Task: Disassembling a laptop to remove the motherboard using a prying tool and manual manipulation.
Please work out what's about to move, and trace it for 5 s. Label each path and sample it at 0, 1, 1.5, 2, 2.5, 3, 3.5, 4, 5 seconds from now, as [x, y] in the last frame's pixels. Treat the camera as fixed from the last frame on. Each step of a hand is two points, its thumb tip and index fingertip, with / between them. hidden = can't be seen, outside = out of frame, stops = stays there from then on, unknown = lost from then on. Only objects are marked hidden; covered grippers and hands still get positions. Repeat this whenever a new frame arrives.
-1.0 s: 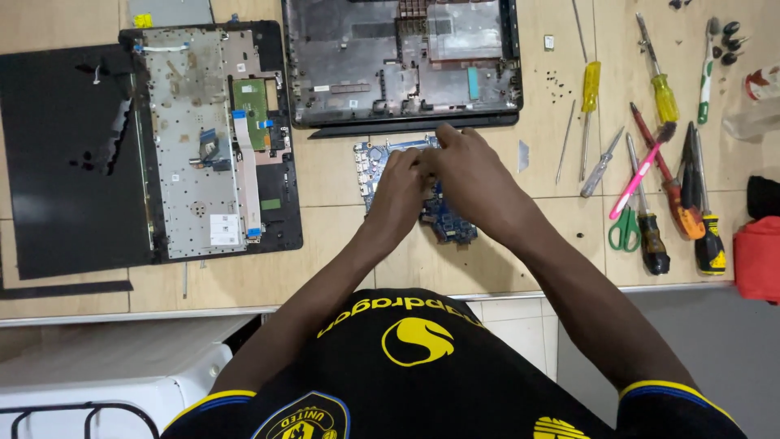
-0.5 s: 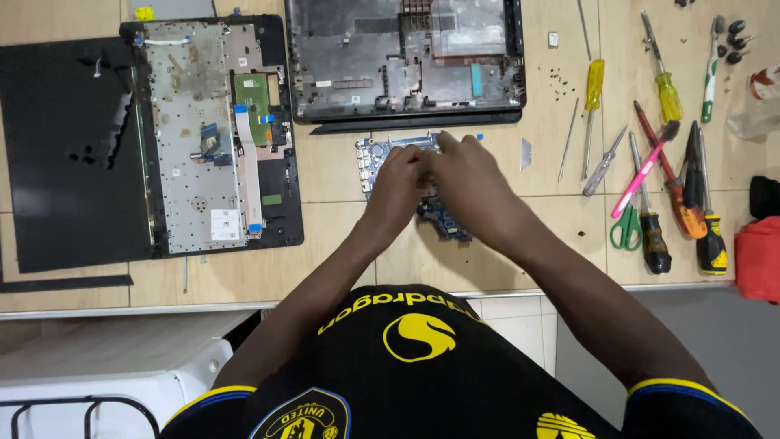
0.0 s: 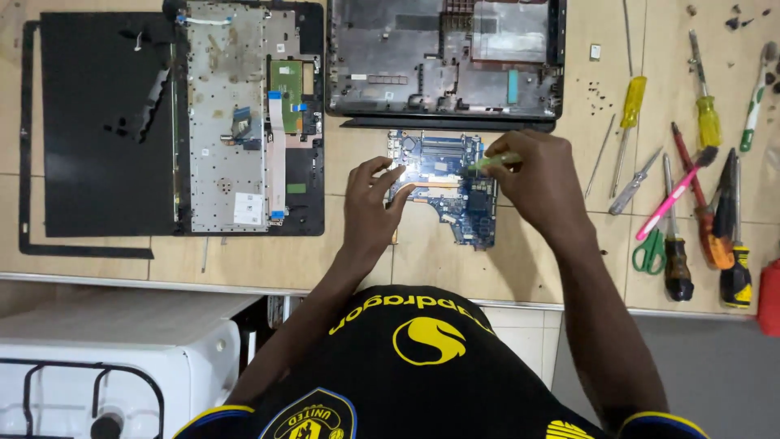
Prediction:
small green screwdriver: [492, 162] [452, 168] [450, 166] hidden hidden hidden hidden hidden hidden
left hand: [413, 189]/[403, 172] [411, 182]/[420, 175] [412, 183]/[422, 175] [417, 187]/[415, 184] stops
right hand: [486, 173]/[487, 156] [449, 172]/[450, 157] [447, 168]/[452, 155] [420, 176]/[416, 168] [432, 173]/[428, 168] [435, 179]/[433, 161] [427, 171]/[418, 160] [428, 172]/[419, 158] [431, 176]/[429, 160]

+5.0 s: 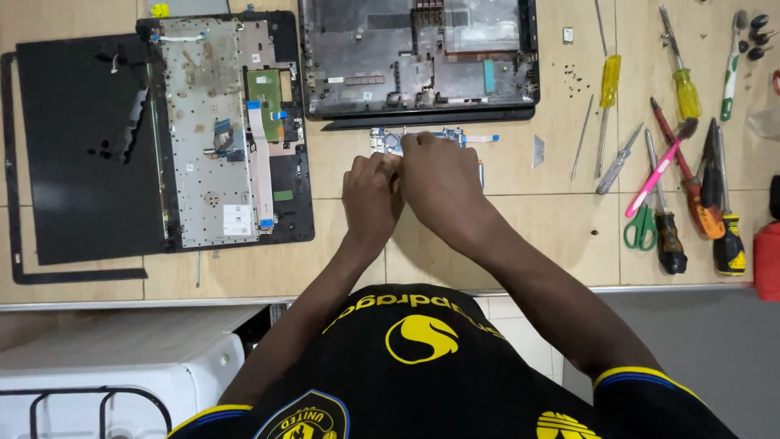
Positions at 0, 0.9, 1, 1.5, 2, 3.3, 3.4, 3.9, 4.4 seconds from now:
small green screwdriver: hidden hidden hidden hidden hidden hidden hidden [434, 162] [439, 183]
left hand: [399, 180]/[399, 177] [401, 179]/[399, 182] [401, 179]/[399, 181] [403, 177]/[397, 182] [401, 181]/[399, 179] [398, 183]/[397, 175] [397, 185]/[398, 178] [394, 174]/[406, 158] [406, 189]/[408, 186]
right hand: [413, 169]/[411, 153] [404, 164]/[400, 139] [408, 159]/[412, 141] [402, 168]/[400, 161] [407, 176]/[412, 157] [413, 170]/[410, 148] [418, 167]/[418, 151] [440, 167]/[434, 150] [435, 188]/[436, 175]

